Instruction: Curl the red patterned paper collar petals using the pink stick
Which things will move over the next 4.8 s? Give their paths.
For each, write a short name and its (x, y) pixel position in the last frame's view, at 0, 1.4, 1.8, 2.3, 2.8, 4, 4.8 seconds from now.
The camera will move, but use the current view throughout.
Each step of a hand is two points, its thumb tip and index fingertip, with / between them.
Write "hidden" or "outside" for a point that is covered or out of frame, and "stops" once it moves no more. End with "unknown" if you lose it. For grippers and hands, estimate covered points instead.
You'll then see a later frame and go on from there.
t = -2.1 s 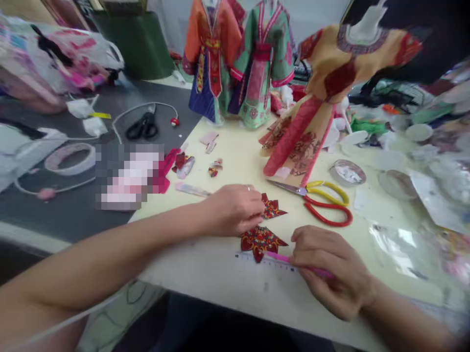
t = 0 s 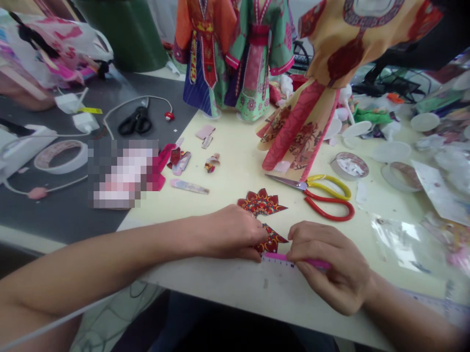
pink stick: (291, 259) (299, 252) (306, 216) (294, 197) (265, 175) (233, 178) (233, 177)
left hand: (260, 259)/(252, 245) (261, 260)/(253, 247) (270, 275)/(254, 261) (273, 232)/(253, 227) (276, 248)/(257, 239) (279, 286)/(263, 267) (278, 287)/(262, 269)
right hand: (303, 263)/(289, 266) (311, 255)/(297, 258) (315, 222)/(305, 220) (302, 209)/(293, 199) (272, 177)/(266, 173) (237, 180)/(236, 181) (239, 178)/(236, 179)

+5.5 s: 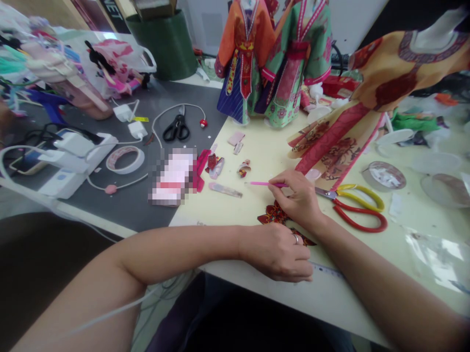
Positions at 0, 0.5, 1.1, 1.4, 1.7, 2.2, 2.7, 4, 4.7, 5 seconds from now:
pink stick: (267, 184) (267, 184) (267, 183) (267, 184) (267, 184) (268, 184) (269, 184) (323, 246) stops
left hand: (314, 283)/(296, 266) (313, 281)/(294, 265) (314, 282)/(296, 266) (312, 279)/(296, 265) (312, 282)/(296, 266) (311, 280)/(295, 266) (312, 279)/(295, 264) (317, 326)/(299, 316) (309, 301)/(297, 297) (311, 299)/(297, 292)
right hand: (272, 186)/(270, 187) (271, 185)/(270, 186) (272, 185)/(270, 186) (271, 186)/(270, 186) (272, 185)/(271, 186) (273, 184)/(273, 187) (274, 183)/(274, 185) (335, 249)/(335, 249) (332, 251)/(334, 253) (332, 251)/(333, 252)

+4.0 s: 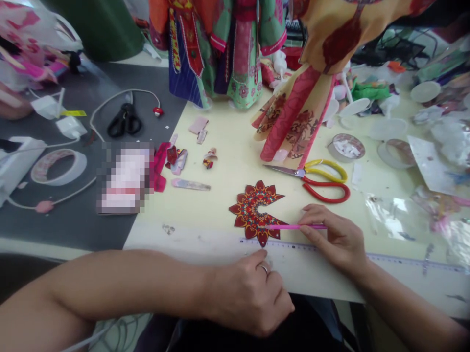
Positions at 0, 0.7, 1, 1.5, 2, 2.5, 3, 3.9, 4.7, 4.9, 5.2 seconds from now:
left hand: (289, 305)/(273, 299) (282, 283)/(270, 282) (284, 280)/(270, 277) (284, 278)/(270, 275) (283, 278)/(269, 275) (283, 278)/(271, 275) (285, 278)/(269, 275) (286, 279)/(271, 276) (285, 280)/(270, 276) (283, 279)/(270, 275) (277, 274)/(269, 274)

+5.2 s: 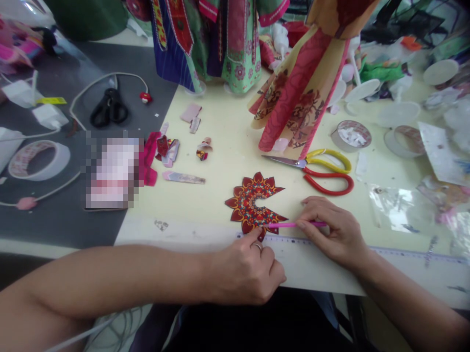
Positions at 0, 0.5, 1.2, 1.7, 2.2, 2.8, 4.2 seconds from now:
pink stick: (294, 225) (294, 220) (297, 217) (296, 213) (299, 208) (304, 203) (294, 217)
red patterned paper collar: (250, 205) (250, 205) (249, 204) (249, 205) (251, 206) (263, 216) (263, 216)
left hand: (275, 270)/(267, 270) (275, 269)/(267, 269) (285, 274)/(267, 270) (287, 277)/(269, 271) (287, 272)/(267, 267) (258, 199)/(258, 193) (265, 210)/(267, 215)
right hand: (300, 222)/(304, 228) (303, 217)/(305, 224) (307, 214)/(309, 221) (308, 210)/(310, 218) (311, 205)/(313, 214) (315, 205)/(314, 208) (301, 222)/(299, 220)

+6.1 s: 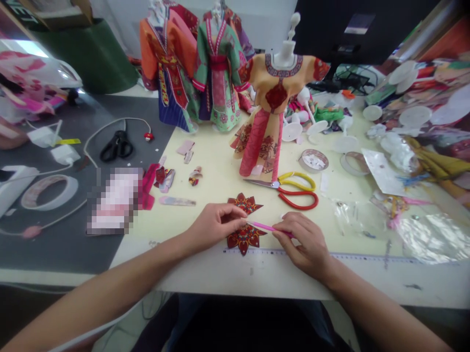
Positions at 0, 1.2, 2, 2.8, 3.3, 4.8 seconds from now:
left hand: (245, 222)/(246, 221) (238, 208)/(235, 219) (234, 218)/(239, 223) (245, 223)/(233, 233) (244, 224)/(235, 233) (240, 222)/(244, 223)

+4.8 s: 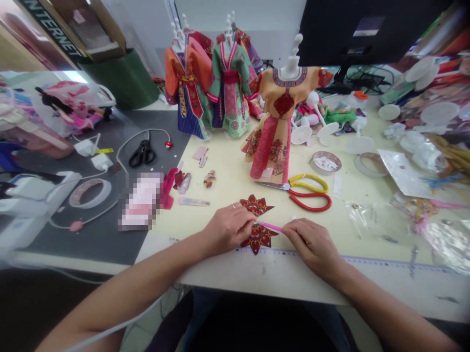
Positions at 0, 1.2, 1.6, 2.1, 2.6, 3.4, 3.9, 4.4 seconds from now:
pink stick: (278, 229) (285, 221) (288, 213) (295, 224) (297, 224) (297, 224) (297, 224) hidden
scissors with red and yellow handles: (295, 189) (295, 189) (295, 189) (295, 189) (295, 190) (298, 193) (323, 207) (289, 212)
white tape roll: (90, 193) (90, 193) (90, 193) (90, 193) (90, 193) (93, 184) (129, 183) (232, 193)
left hand: (252, 221)/(256, 222) (245, 198)/(242, 204) (226, 185)/(223, 199) unknown
right hand: (286, 230)/(283, 236) (292, 227)/(292, 226) (295, 218)/(296, 217) (303, 230)/(301, 229) (306, 205)/(301, 195) (315, 194)/(310, 186) (313, 218)/(323, 208) (282, 225)/(292, 206)

